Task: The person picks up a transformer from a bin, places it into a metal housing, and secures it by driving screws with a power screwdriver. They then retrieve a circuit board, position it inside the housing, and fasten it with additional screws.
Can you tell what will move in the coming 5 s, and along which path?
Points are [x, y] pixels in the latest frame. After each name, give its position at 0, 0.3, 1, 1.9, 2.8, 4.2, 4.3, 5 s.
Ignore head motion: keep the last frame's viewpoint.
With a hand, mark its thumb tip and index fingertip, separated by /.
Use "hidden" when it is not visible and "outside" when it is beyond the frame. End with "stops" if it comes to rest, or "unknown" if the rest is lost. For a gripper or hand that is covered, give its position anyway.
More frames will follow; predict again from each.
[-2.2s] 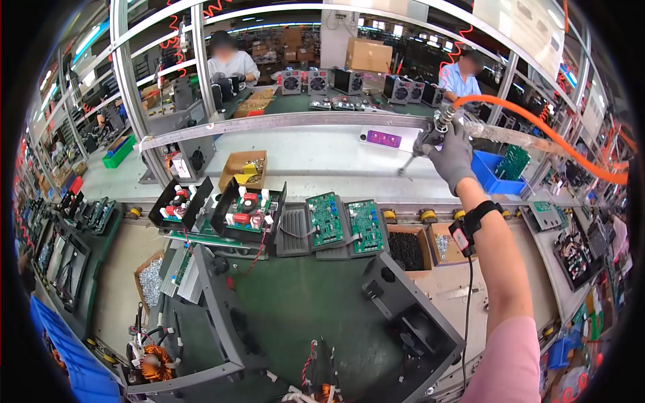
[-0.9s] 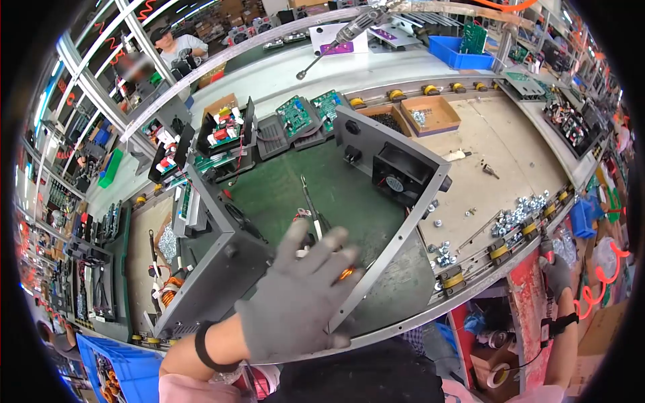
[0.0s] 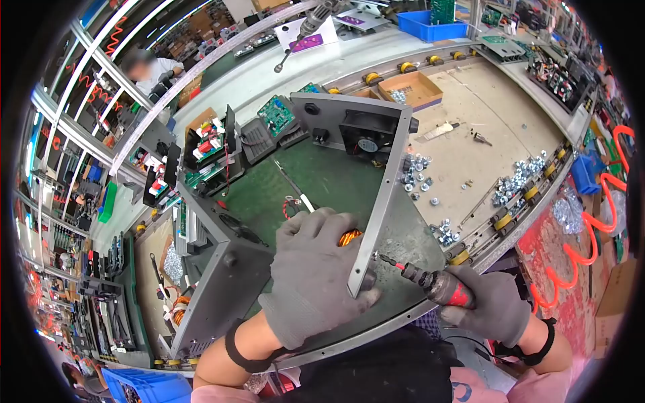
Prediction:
red and black power screwdriver: [441, 287] [446, 278] [511, 247] [407, 340] [394, 345] hidden hidden hidden
gray metal housing with fan and coil: [368, 186] [372, 187] [414, 149] [424, 125] stops
gray metal housing with fan and coil: [217, 272] [217, 272] [217, 272] [317, 238] [321, 237] [321, 204] stops
left hand: [369, 292]/[369, 238] [369, 288]/[371, 238] [437, 237]/[422, 193] [298, 372]/[281, 340] [311, 362]/[304, 322] [176, 267]/[175, 261] [170, 265]/[172, 261] [167, 258]/[175, 257]
right hand: [441, 317]/[451, 274] [454, 316]/[461, 248] [498, 279]/[521, 216] [409, 377]/[409, 317] [412, 364]/[402, 312] [400, 335]/[385, 308] [400, 333]/[385, 306] [389, 339]/[391, 318]

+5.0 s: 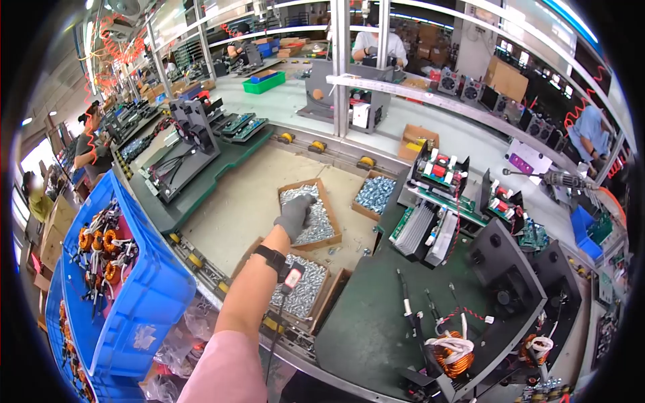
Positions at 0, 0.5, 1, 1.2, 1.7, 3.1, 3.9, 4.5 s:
red and black power screwdriver: hidden hidden [401, 402] [398, 400] [402, 402] [545, 380] [482, 399] outside
gray metal housing with fan and coil: [499, 307] [499, 307] [499, 307] [499, 307] [499, 307] [499, 307] [499, 307] [472, 323]
finned aluminum heatsink with green board: [441, 239] [441, 239] [441, 239] [441, 239] [441, 239] [441, 239] [452, 205] [469, 315]
small silver screws: hidden [304, 220] [371, 339] [374, 359] [381, 362] hidden hidden [493, 366]
left hand: [311, 199]/[315, 205] [307, 209]/[312, 215] [366, 330]/[370, 334] [372, 350]/[374, 353] [382, 359]/[380, 360] [369, 290]/[347, 289] [449, 187]/[435, 183] [478, 307]/[453, 302]
right hand: outside outside outside/[404, 398] outside/[402, 394] outside/[411, 397] [535, 397]/[535, 375] outside/[480, 387] outside/[500, 400]

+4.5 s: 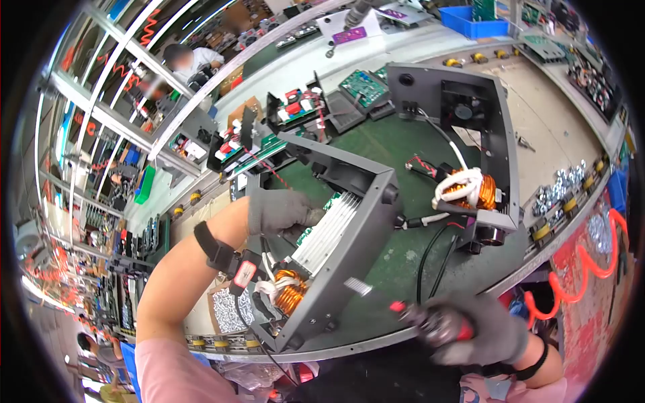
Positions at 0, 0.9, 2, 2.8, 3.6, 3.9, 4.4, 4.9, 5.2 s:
red and black power screwdriver: [438, 324] [454, 276] [448, 270] [441, 262] [383, 287] [382, 298] [441, 325] [415, 325] [414, 324]
gray metal housing with fan and coil: [338, 237] [351, 244] [354, 241] [355, 242] [333, 240] [333, 240] [333, 240] [337, 243] [338, 245]
small silver screws: [353, 284] [404, 231] [397, 225] [392, 227] hidden hidden hidden hidden hidden
left hand: [326, 219]/[307, 233] [336, 251]/[357, 236] [347, 240]/[360, 234] [339, 252]/[359, 241] [284, 221]/[301, 218] [290, 242]/[302, 240] [297, 226]/[312, 228] [313, 267]/[324, 264] [315, 275]/[330, 272]
right hand: [430, 363]/[428, 310] [454, 311]/[468, 266] [451, 299]/[465, 259] [447, 288]/[462, 257] [371, 321]/[401, 280] [374, 331]/[403, 296] [424, 365]/[448, 314] [415, 356]/[429, 316] [413, 354]/[428, 315]

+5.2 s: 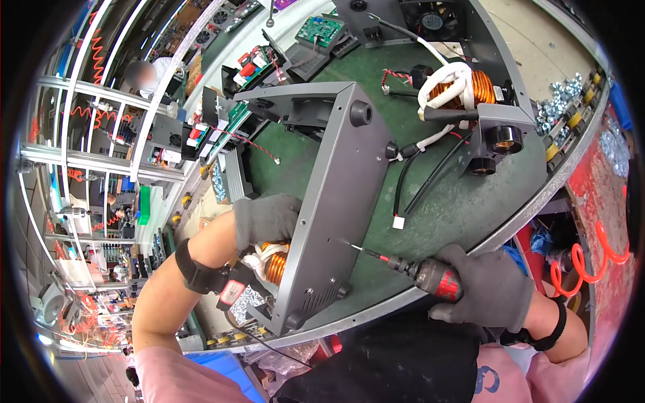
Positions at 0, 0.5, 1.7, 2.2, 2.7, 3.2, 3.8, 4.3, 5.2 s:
red and black power screwdriver: [431, 276] [426, 274] [391, 268] [370, 266] [361, 254] [370, 219] [441, 170] [505, 215] [466, 193]
gray metal housing with fan and coil: [328, 201] [332, 200] [318, 188] stops
circuit board with red capacitors: [204, 129] [204, 129] [204, 129] [204, 129] [204, 129] [204, 129] [184, 119] [291, 181] [292, 181]
left hand: [311, 240]/[326, 233] [315, 241]/[324, 229] [258, 199]/[279, 230] [249, 201]/[271, 219] [243, 192]/[263, 208] [204, 158]/[223, 153] [176, 150]/[179, 153] [260, 174]/[269, 153] [272, 178]/[284, 154]
right hand: [438, 314]/[447, 263] [436, 305]/[450, 260] [385, 318]/[405, 246] [360, 320]/[391, 247] [349, 302]/[382, 240] [351, 275]/[383, 196] [432, 266]/[457, 162] [498, 306]/[502, 183] [482, 242]/[488, 174]

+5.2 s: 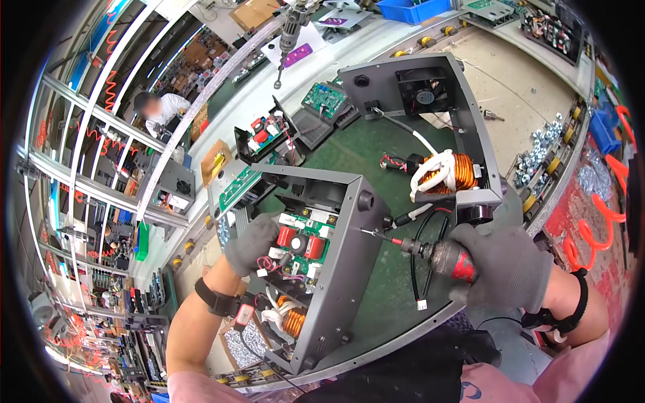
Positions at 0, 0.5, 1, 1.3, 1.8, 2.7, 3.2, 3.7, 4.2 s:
red and black power screwdriver: [445, 258] [447, 258] [436, 254] [427, 247] [399, 285] [429, 319] [423, 322] [411, 320] [428, 306]
circuit board with red capacitors: [300, 245] [302, 245] [303, 244] [306, 243] [297, 247] [297, 247] [304, 239] [302, 241] [236, 292]
left hand: [283, 242]/[295, 222] [286, 246]/[297, 225] [282, 245]/[294, 223] [281, 241]/[287, 225] [240, 221]/[262, 212] [246, 235]/[253, 223] [261, 261]/[272, 237] [267, 247]/[270, 249] [225, 304]/[225, 294]
right hand: [458, 294]/[464, 241] [459, 292]/[464, 242] [460, 277]/[459, 240] [458, 258]/[457, 236] [403, 317]/[407, 257] [428, 372]/[435, 299] [430, 360]/[433, 305] [423, 348]/[422, 299] [446, 330]/[434, 286]

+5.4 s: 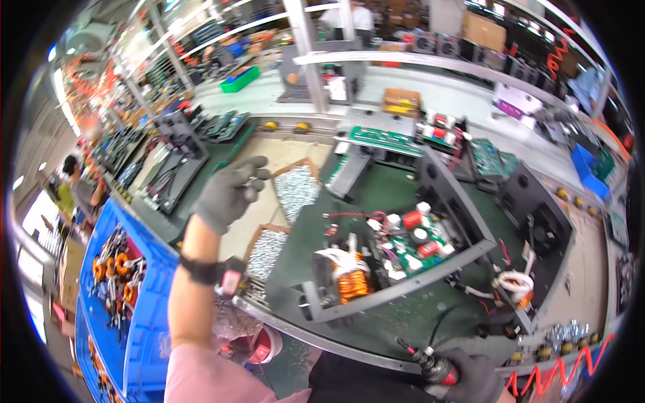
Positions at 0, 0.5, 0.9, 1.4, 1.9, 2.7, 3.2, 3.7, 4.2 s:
red and black power screwdriver: [435, 367] [507, 366] [495, 362] [499, 358] [537, 354] [552, 322] [517, 345] [556, 352] [568, 319]
gray metal housing with fan and coil: [529, 242] [529, 242] [529, 242] [529, 242] [529, 242] [529, 242] [526, 254] [501, 259] [469, 264]
finned aluminum heatsink with green board: [347, 173] [347, 173] [347, 173] [347, 173] [347, 173] [348, 174] [482, 110] [550, 233] hidden
small silver screws: [250, 183] [510, 321] [497, 317] [502, 310] hidden hidden [501, 283] [557, 303] [565, 283]
left hand: [257, 169]/[267, 162] [506, 313]/[499, 313] [509, 297]/[494, 315] [510, 289]/[500, 307] [487, 314]/[480, 324] [367, 179]/[343, 176] [516, 119]/[476, 124] [568, 244]/[543, 242] [513, 275]/[515, 272]
right hand: [430, 390]/[445, 353] [487, 393]/[509, 361] [478, 390]/[503, 357] [481, 385]/[507, 350] [535, 374]/[534, 344] [554, 336]/[548, 311] [505, 371]/[532, 312] [551, 373]/[559, 334] [564, 338]/[569, 317]

